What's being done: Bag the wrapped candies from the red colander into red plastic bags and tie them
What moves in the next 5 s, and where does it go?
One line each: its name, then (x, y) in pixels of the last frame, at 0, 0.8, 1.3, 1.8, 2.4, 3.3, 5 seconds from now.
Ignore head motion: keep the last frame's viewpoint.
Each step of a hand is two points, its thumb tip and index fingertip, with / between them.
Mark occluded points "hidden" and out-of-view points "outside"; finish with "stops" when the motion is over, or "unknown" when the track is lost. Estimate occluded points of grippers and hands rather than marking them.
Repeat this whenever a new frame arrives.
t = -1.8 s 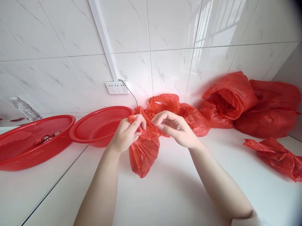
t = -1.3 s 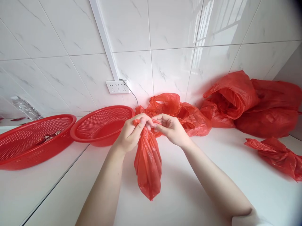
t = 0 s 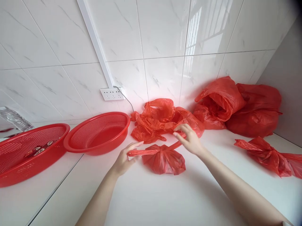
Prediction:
small filled red plastic bag: (164, 160) (164, 161) (179, 157) (249, 157) (254, 160) stops
red plastic bag with handles: (155, 122) (155, 122) (155, 122) (155, 122) (149, 122) (144, 116) (143, 173)
left hand: (142, 154)/(144, 143) (156, 162)/(159, 155) (152, 164)/(151, 147) (150, 161)/(153, 154) (143, 159)/(147, 156) (123, 135)/(104, 120) (136, 171)/(133, 175)
right hand: (174, 134)/(174, 133) (166, 157)/(167, 161) (186, 148)/(180, 148) (232, 137)/(229, 138) (155, 120)/(151, 119) (157, 108)/(157, 109) (162, 169)/(160, 170)

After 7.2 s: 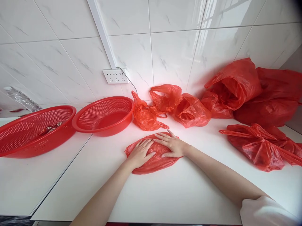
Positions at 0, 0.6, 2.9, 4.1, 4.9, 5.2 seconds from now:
red plastic bag with handles: (153, 154) (150, 154) (157, 159) stops
red plastic colander: (34, 132) (34, 132) (37, 113) (136, 107) (141, 102) (134, 102)
left hand: (154, 151)/(154, 141) (128, 129)/(131, 130) (8, 158)/(15, 136) (127, 137)/(128, 135) (133, 139)/(132, 137) (130, 137)/(129, 135)
right hand: (162, 158)/(154, 140) (160, 168)/(150, 149) (92, 148)/(85, 145) (153, 124)/(152, 120) (156, 124)/(152, 121) (160, 116)/(156, 114)

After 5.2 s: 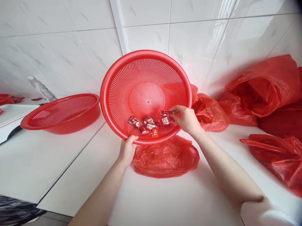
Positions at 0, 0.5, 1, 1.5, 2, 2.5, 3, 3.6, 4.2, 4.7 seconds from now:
red plastic colander: (146, 97) (146, 98) (161, 100) (155, 100) (152, 104) (159, 103) (153, 104) (150, 106) (151, 109) (164, 113)
red candy with white edges: (165, 114) (164, 155) (164, 155) (164, 155) (164, 155) (164, 155) (164, 155) hidden hidden hidden
dark red candy with white label: (166, 121) (173, 159) (173, 159) (173, 159) (173, 159) (173, 159) (173, 159) (173, 159) hidden hidden
dark red candy with heart label: hidden hidden hidden (158, 124) (150, 158) stops
red and gold wrapped candy: hidden hidden hidden hidden hidden hidden (163, 145) (163, 157) stops
orange-red wrapped candy: (155, 132) (155, 132) (155, 132) (155, 132) (155, 132) (155, 132) (158, 134) (160, 135) (173, 163) (173, 163)
left hand: (139, 135)/(138, 132) (138, 136)/(136, 135) (144, 139)/(143, 139) (142, 138)/(140, 137) (141, 138)/(138, 139) (143, 138)/(141, 137) (141, 138)/(140, 135) (139, 136)/(139, 134) (140, 137)/(141, 136) (147, 142)/(147, 139)
right hand: (173, 115)/(169, 112) (166, 128)/(162, 130) (169, 130)/(163, 127) (164, 126)/(166, 127) (160, 143)/(154, 134) (158, 132)/(156, 132) (159, 128)/(161, 137) (164, 136)/(157, 137) (155, 143)/(153, 144) (149, 143)/(144, 138)

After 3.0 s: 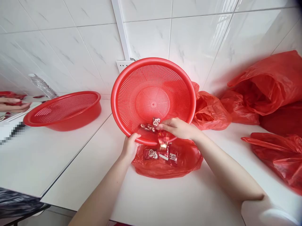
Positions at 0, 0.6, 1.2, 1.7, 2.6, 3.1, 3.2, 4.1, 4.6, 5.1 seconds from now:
red plastic colander: (153, 102) (150, 103) (151, 106) (164, 111) (150, 104) (149, 105) (153, 105) (160, 108) (159, 107) (157, 109)
red and gold wrapped candy: (163, 142) (163, 154) (163, 154) (163, 154) (163, 154) hidden hidden hidden hidden hidden
orange-red wrapped candy: (159, 131) (161, 132) (173, 160) stops
dark red candy with heart label: hidden hidden hidden hidden (162, 130) (162, 161) stops
left hand: (141, 135)/(140, 133) (139, 133)/(139, 131) (140, 135)/(141, 133) (147, 139)/(147, 137) (139, 134)/(136, 137) (138, 135)/(137, 134) (140, 136)/(139, 135) (143, 138)/(143, 138) (143, 137)/(145, 132) (142, 136)/(144, 133)
right hand: (159, 126)/(161, 134) (164, 133)/(157, 135) (155, 140)/(153, 141) (149, 140)/(145, 135) (164, 127)/(159, 130) (165, 123)/(160, 126) (165, 122)/(160, 120) (157, 136)/(154, 141) (153, 135)/(150, 126) (152, 148)/(149, 134)

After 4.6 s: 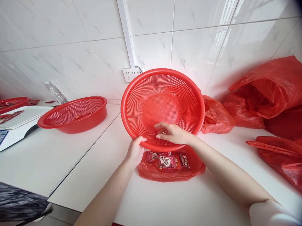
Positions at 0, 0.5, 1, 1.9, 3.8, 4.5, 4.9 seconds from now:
red plastic bag with handles: (170, 166) (170, 166) (170, 166) (170, 166) (170, 166) (170, 166) (174, 158)
red plastic colander: (162, 110) (162, 111) (156, 107) (164, 106) (101, 136) (101, 128) (101, 128)
red candy with white label: hidden hidden (168, 128) (178, 173) (178, 173) (178, 173) hidden
left hand: (147, 139)/(149, 134) (146, 138)/(149, 135) (141, 135)/(141, 135) (145, 137)/(142, 138) (76, 159)/(78, 155) (126, 156)/(125, 162) (136, 147)/(135, 149)
right hand: (157, 136)/(154, 128) (156, 149)/(153, 136) (167, 135)/(157, 126) (165, 136)/(166, 133) (184, 125)/(179, 123) (192, 151)/(191, 141) (202, 131)/(195, 127)

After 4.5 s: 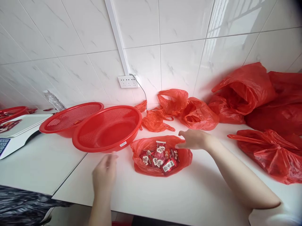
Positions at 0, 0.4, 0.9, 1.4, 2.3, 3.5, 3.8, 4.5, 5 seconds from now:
red plastic bag with handles: (161, 156) (160, 150) (157, 133) (152, 141) (158, 133) (162, 147) (161, 146) (161, 133) (154, 147)
left hand: (122, 154)/(122, 159) (131, 144)/(130, 146) (139, 107)/(137, 93) (139, 159)/(134, 135) (147, 130)/(148, 127) (172, 127)/(168, 130) (162, 114)/(167, 131) (154, 108)/(166, 115) (152, 108)/(161, 112)
right hand: (179, 146)/(180, 138) (184, 128)/(179, 125) (184, 85)/(184, 81) (175, 148)/(172, 120) (164, 142)/(163, 131) (161, 126)/(155, 122) (173, 116)/(170, 113) (170, 116)/(166, 115) (160, 129)/(154, 119)

